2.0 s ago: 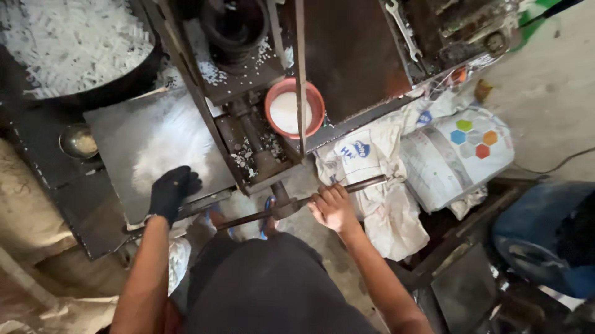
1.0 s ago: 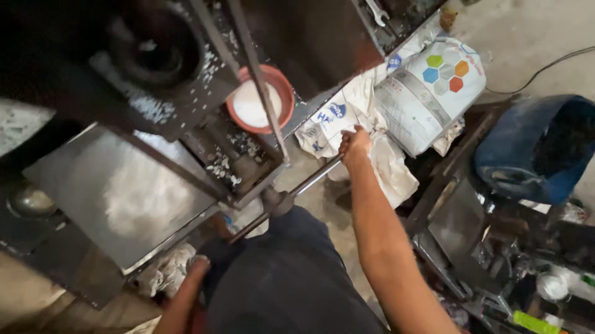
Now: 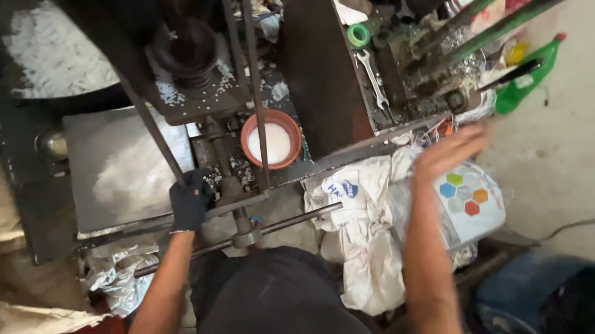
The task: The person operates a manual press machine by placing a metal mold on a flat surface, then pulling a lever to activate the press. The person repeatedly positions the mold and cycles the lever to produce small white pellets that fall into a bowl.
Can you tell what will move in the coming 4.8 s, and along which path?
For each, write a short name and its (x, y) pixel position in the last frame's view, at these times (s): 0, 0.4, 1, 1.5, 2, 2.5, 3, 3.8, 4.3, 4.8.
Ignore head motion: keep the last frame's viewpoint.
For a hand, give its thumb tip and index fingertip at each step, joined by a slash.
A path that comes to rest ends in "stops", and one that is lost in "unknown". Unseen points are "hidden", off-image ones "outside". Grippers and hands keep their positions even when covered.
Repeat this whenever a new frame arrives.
steel T-bar screw handle: (245, 238) (245, 238) (245, 238) (245, 238) (245, 238) (245, 238) (245, 238) (247, 239) (237, 229) (245, 235)
control lever with black grip: (516, 72) (494, 36) (490, 46) (491, 47) (496, 52) (507, 77) (501, 101) hidden hidden hidden
left hand: (202, 173)/(209, 174) (199, 173)/(205, 173) (200, 175)/(208, 177) (200, 175)/(208, 177) (200, 175)/(207, 177) (196, 170)/(204, 171) (192, 228)/(187, 214) (174, 273)/(166, 269) (197, 249)/(194, 245) (100, 205)/(73, 194)
right hand: (458, 131)/(467, 124) (479, 12)/(484, 22) (490, 9)/(488, 9) (494, 8)/(485, 30) (498, 14)/(495, 39) (488, 56)/(488, 70) (508, 81)/(498, 103) (349, 190)/(340, 197) (268, 234)/(258, 238) (136, 254)/(146, 231)

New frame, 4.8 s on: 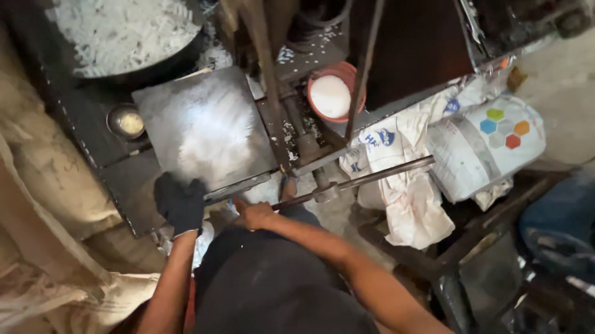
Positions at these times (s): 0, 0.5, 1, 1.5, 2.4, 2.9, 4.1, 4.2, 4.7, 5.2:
rectangular metal mold: hidden hidden hidden (234, 90) (196, 145) (199, 149) (200, 152) (201, 154) (221, 153) (249, 144)
flat metal prying bar: (238, 186) (238, 186) (238, 186) (238, 186) (213, 197) (226, 159) (233, 191) stops
left hand: (200, 182)/(170, 174) (223, 166)/(186, 154) (268, 97)/(250, 79) (240, 108)/(217, 88) (189, 204)/(186, 197) (236, 163)/(222, 152) (217, 171)/(187, 131) (220, 171)/(189, 137) (216, 136)/(224, 127) (262, 159)/(246, 126)
right hand: (235, 223)/(235, 201) (305, 130)/(302, 136) (303, 79)/(299, 81) (310, 84)/(310, 81) (201, 170)/(218, 129) (255, 178)/(252, 167) (311, 132)/(312, 124) (311, 131)/(311, 124) (316, 129)/(319, 130) (317, 128)/(321, 132)

